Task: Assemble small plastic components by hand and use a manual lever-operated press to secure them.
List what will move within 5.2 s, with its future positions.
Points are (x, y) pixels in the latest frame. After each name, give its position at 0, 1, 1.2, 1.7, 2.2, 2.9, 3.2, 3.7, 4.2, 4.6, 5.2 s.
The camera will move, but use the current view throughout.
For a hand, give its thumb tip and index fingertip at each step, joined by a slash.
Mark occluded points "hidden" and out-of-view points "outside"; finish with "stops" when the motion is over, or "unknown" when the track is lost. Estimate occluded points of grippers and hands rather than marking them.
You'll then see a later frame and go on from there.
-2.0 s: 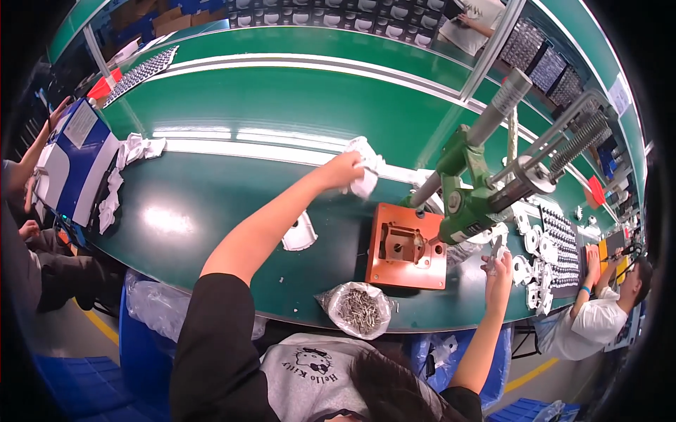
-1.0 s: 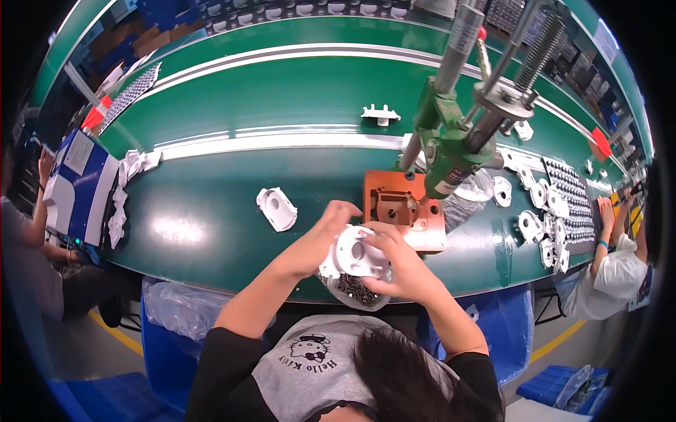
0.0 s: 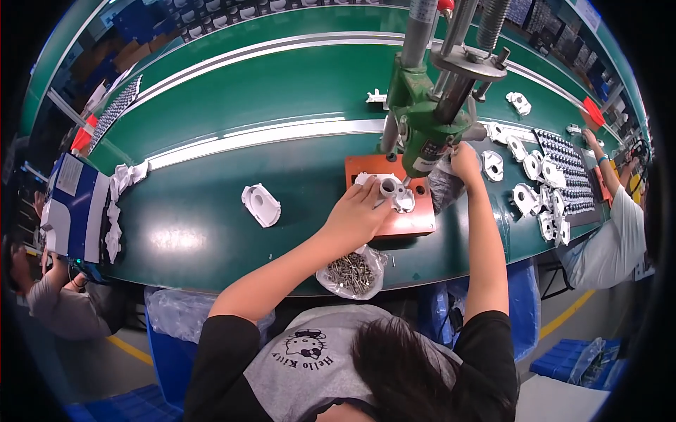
press lever with red knob: (448, 23) (448, 23) (448, 23) (448, 23) (448, 23) (448, 23) (448, 23) (448, 23) (467, 45) (497, 217) (449, 30)
white plastic housing with tube: (384, 191) (348, 189) (347, 190) (339, 199) (339, 202) (340, 201) (336, 199) (335, 194) (351, 191) (371, 195) (368, 180)
white plastic cover plate: (402, 200) (363, 199) (359, 201) (353, 209) (354, 212) (355, 212) (351, 210) (348, 205) (365, 202) (384, 205) (371, 187)
left hand: (385, 212)/(385, 199) (385, 215)/(385, 201) (385, 217)/(387, 201) (388, 214)/(388, 199) (385, 213)/(385, 201) (389, 214)/(388, 200) (385, 212)/(386, 200) (388, 214)/(389, 200) (388, 212)/(389, 200) (385, 215)/(387, 199) (349, 167)/(341, 161)
right hand: (454, 152)/(453, 148) (410, 191)/(413, 187) (408, 197)/(408, 190) (395, 249)/(392, 241) (356, 271)/(348, 263) (417, 187)/(420, 178) (409, 184)/(416, 174) (408, 219)/(416, 183) (460, 2)/outside (497, 332)/(496, 316) (499, 114)/(501, 99)

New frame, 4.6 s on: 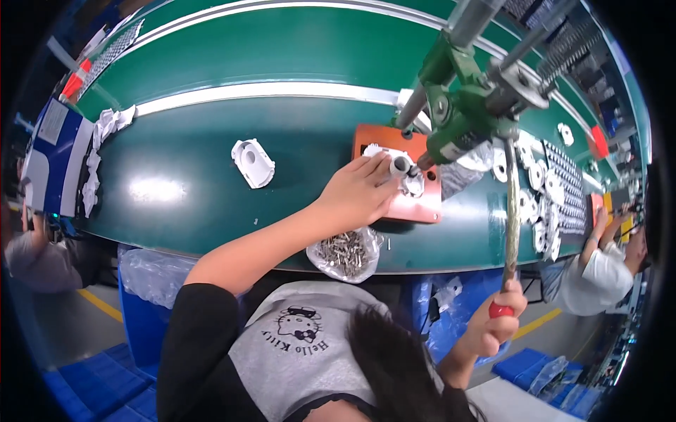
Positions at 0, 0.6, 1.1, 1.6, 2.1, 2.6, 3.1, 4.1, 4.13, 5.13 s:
press lever with red knob: (512, 216) (498, 19) stops
white plastic housing with tube: (398, 169) (406, 154) (352, 47) stops
white plastic cover plate: (412, 185) (408, 163) (356, 51) stops
white plastic housing with tube: (252, 164) (252, 164) (252, 164) (282, 197) (306, 235) (327, 229) (370, 190) (391, 165) stops
white plastic cover plate: hidden hidden (526, 196) (398, 233) (339, 235) (348, 229) (383, 192) (407, 178) (403, 177) (410, 183)
left hand: (388, 192)/(393, 175) (356, 134)/(346, 125) (244, 138)/(246, 117) (280, 185)/(277, 183) (307, 194)/(304, 202) (337, 214)/(321, 203) (356, 210)/(349, 195) (383, 187)/(388, 175) (382, 189)/(388, 177) (391, 197)/(391, 183)
right hand: (494, 337)/(492, 318) (523, 110)/(526, 95) (524, 200)/(528, 191) (415, 232)/(419, 201) (351, 228)/(347, 198) (355, 229)/(345, 210) (435, 183)/(430, 177) (424, 111)/(430, 96) (422, 108)/(428, 94) (422, 170)/(419, 164)

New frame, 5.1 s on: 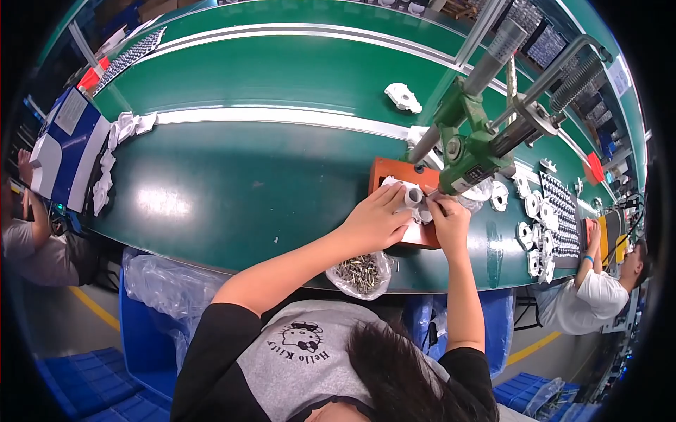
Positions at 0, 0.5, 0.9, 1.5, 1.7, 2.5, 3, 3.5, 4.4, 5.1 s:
press lever with red knob: (511, 84) (511, 84) (511, 84) (511, 84) (511, 84) (511, 84) (511, 84) (514, 77) (561, 195) (514, 76)
white plastic housing with tube: (411, 197) (416, 195) (416, 194) (415, 196) (414, 196) (413, 202) (412, 205) (408, 201) (399, 199) (394, 197)
white plastic cover plate: (423, 213) (426, 209) (429, 210) (428, 211) (427, 211) (425, 219) (423, 223) (418, 217) (409, 213) (401, 199)
left hand: (405, 224)/(406, 212) (405, 220)/(410, 207) (399, 217)/(409, 209) (396, 217)/(409, 208) (396, 218)/(409, 209) (394, 220)/(412, 208) (400, 228)/(409, 211) (411, 231)/(408, 213) (406, 234)/(409, 214) (406, 203)/(405, 183)
right hand: (433, 202)/(431, 197) (425, 215)/(427, 205) (360, 270)/(358, 263) (441, 222)/(437, 212) (442, 199)/(443, 192) (428, 217)/(428, 200) (449, 220)/(446, 204) (513, 18)/(506, 26) (634, 223)/(633, 179) (520, 51)/(515, 34)

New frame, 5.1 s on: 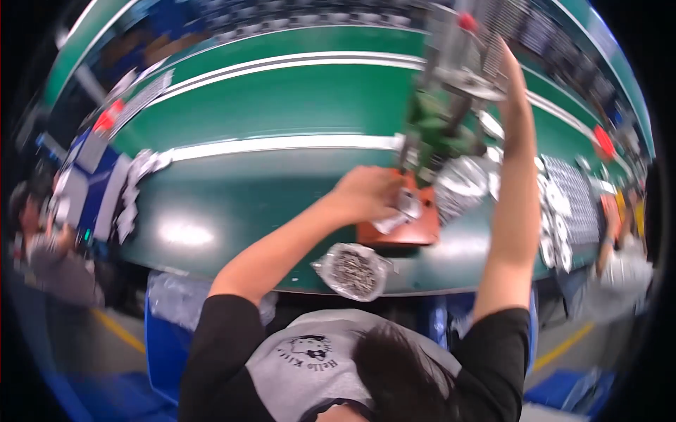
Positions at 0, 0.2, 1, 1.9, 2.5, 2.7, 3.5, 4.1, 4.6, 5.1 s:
white plastic housing with tube: (397, 209) (376, 174) (350, 110) stops
white plastic cover plate: (407, 211) (386, 174) (364, 114) stops
white plastic housing with tube: hidden hidden (131, 217) (340, 244) (366, 244) (369, 250) (354, 261) (399, 242) (400, 209) (399, 203)
white plastic cover plate: hidden hidden (511, 202) (376, 212) (378, 252) (379, 257) (362, 278) (410, 254) (410, 222) (410, 212)
left hand: (396, 211)/(394, 191) (363, 174)/(350, 167) (130, 229)/(126, 222) (343, 246)/(339, 216) (371, 256)/(380, 228) (370, 257)/(380, 224) (359, 267)/(366, 237) (375, 257)/(397, 243) (378, 223)/(393, 211) (393, 224)/(398, 206)
right hand: (487, 41)/(482, 26) (505, 145)/(508, 133) (502, 201)/(512, 202) (392, 237)/(380, 200) (386, 231)/(369, 223) (385, 231)/(367, 225) (370, 243)/(347, 245) (417, 232)/(391, 253) (454, 237)/(441, 239) (460, 248)/(448, 249)

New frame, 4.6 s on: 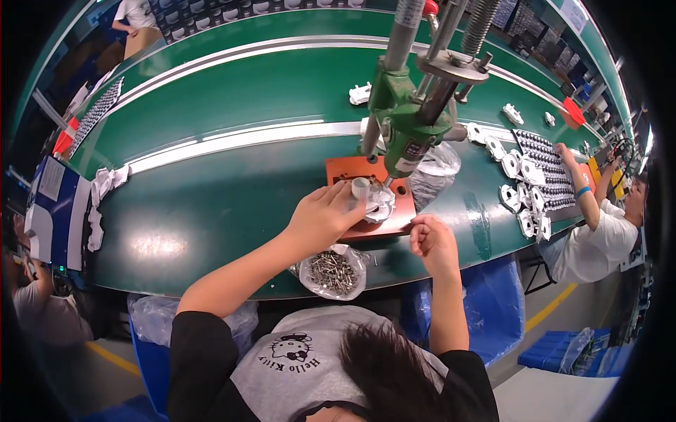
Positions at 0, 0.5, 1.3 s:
left hand: (346, 214)/(359, 200) (361, 213)/(364, 194) (348, 229)/(356, 214)
right hand: (427, 217)/(414, 221) (436, 226)/(423, 229) (370, 225)/(390, 188)

